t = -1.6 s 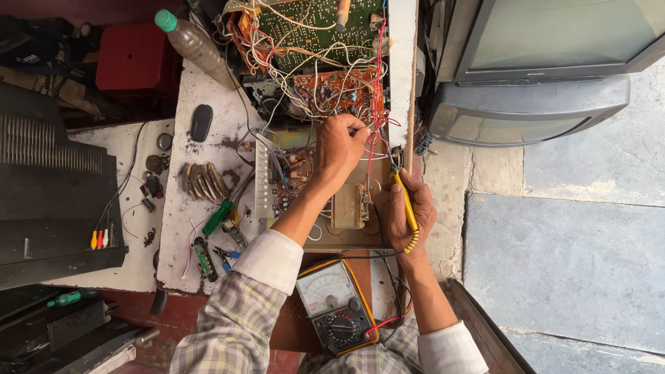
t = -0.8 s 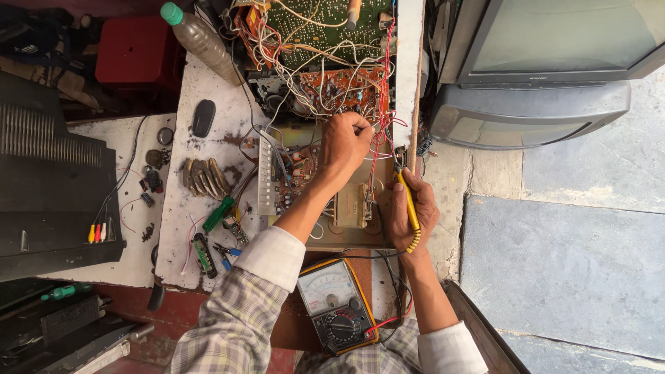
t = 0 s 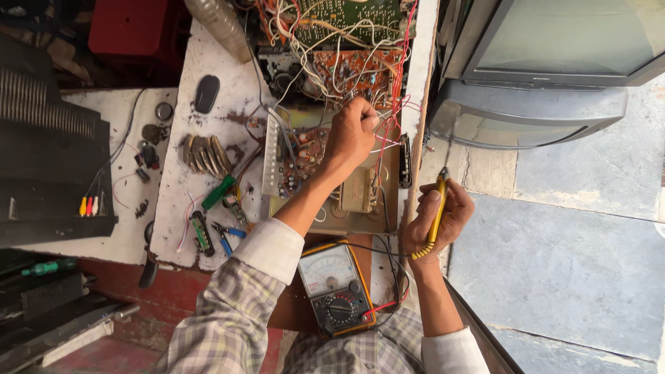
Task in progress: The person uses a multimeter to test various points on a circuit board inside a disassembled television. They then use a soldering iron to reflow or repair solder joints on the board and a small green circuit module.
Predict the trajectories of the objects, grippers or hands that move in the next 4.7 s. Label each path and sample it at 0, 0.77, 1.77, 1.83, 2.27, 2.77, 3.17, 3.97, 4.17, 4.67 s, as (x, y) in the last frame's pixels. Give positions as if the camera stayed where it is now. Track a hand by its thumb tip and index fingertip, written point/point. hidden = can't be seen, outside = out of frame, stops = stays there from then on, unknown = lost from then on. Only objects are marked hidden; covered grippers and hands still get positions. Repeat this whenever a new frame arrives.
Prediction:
yellow soldering iron: (443, 185) (428, 162) (441, 170) (443, 166) (433, 145) (451, 161) (445, 219) (288, 288) (274, 292) (295, 273)
small green circuit module with white ribbon wire: (405, 161) (405, 161) (405, 161) (405, 161) (386, 150) (362, 136) (314, 151) (270, 257) (276, 254) (285, 251)
left hand: (372, 120)/(371, 118) (383, 117)/(379, 119) (360, 139)/(365, 134) (360, 137)/(365, 131) (366, 125)/(340, 115) (342, 113)/(351, 124) (244, 113)/(265, 123) (223, 267)/(216, 258) (228, 268)/(221, 259) (241, 262)/(235, 252)
right hand: (435, 195)/(449, 184) (398, 177)/(411, 170) (406, 178)/(421, 170) (409, 177)/(423, 170) (396, 167)/(418, 158) (420, 165)/(434, 168) (416, 233)/(430, 228) (255, 302)/(272, 298) (245, 308)/(255, 305) (268, 281)/(272, 285)

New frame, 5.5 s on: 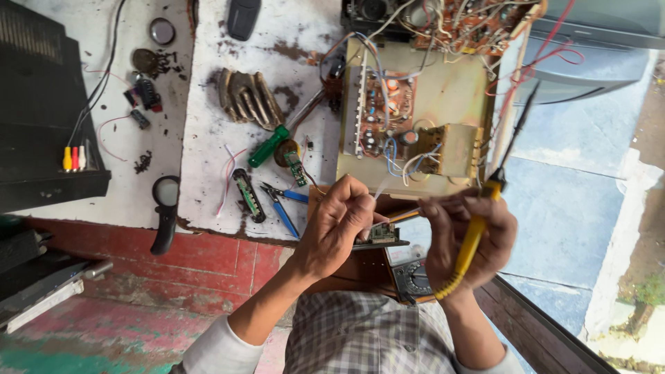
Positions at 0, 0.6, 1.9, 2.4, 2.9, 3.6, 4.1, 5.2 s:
yellow soldering iron: (492, 189) (528, 203) (455, 237) (465, 249) (467, 258) (459, 258) (468, 264) (447, 247)
small green circuit module with white ribbon wire: (380, 236) (378, 260) (385, 242) (378, 247) (392, 251) (386, 252) (386, 255) (375, 247)
left hand: (371, 201)/(368, 208) (374, 218)/(396, 217) (384, 266)/(385, 201) (392, 284)/(372, 195) (400, 232)/(384, 226) (402, 213)/(393, 221) (375, 200)/(377, 205) (383, 179)/(375, 180)
right hand: (435, 206)/(475, 202) (461, 202)/(504, 213) (407, 248)/(437, 246) (410, 258)/(443, 260) (408, 264)/(444, 269) (402, 264)/(435, 271) (412, 263)/(442, 275) (398, 253)/(426, 262)

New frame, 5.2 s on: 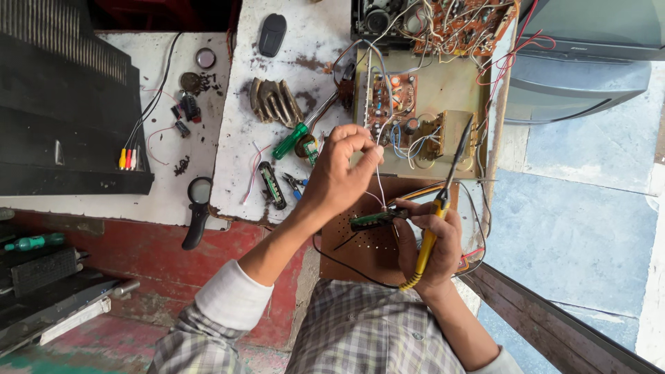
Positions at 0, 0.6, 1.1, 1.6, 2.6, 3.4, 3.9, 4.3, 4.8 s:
yellow soldering iron: (439, 206) (424, 187) (480, 215) (471, 207) (615, 247) (565, 236) (540, 217) (538, 208) (495, 160)
small green circuit module with white ribbon wire: (377, 219) (384, 191) (374, 188) stops
left hand: (380, 151)/(375, 156) (395, 117)/(395, 117) (394, 111)/(394, 115) (405, 126)/(402, 112) (393, 114)/(392, 118) (397, 112)/(392, 117) (399, 113)/(392, 121) (400, 113)/(395, 120) (402, 113)/(398, 115)
right hand: (397, 218)/(421, 217) (386, 200)/(406, 194) (442, 232)/(459, 226) (442, 229)/(453, 220) (616, 251)/(572, 250) (583, 239)/(563, 237) (564, 210)/(534, 227) (555, 198)/(528, 213) (520, 156)/(516, 166)

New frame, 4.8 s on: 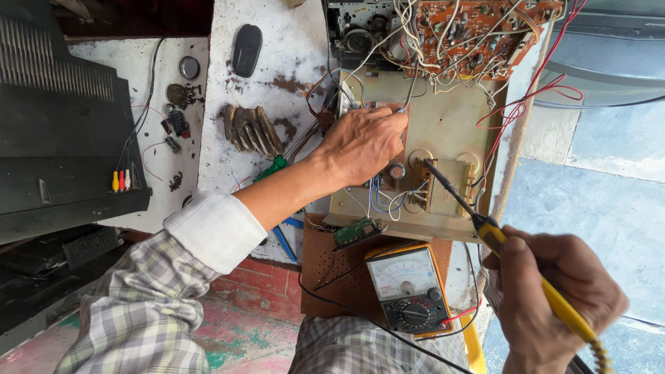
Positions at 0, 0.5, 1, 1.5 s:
yellow soldering iron: (490, 233) (480, 217) (453, 187) (437, 172)
right hand: (524, 235)/(517, 246) (506, 216)/(500, 232) (470, 177)/(463, 189) (452, 162)/(446, 176)

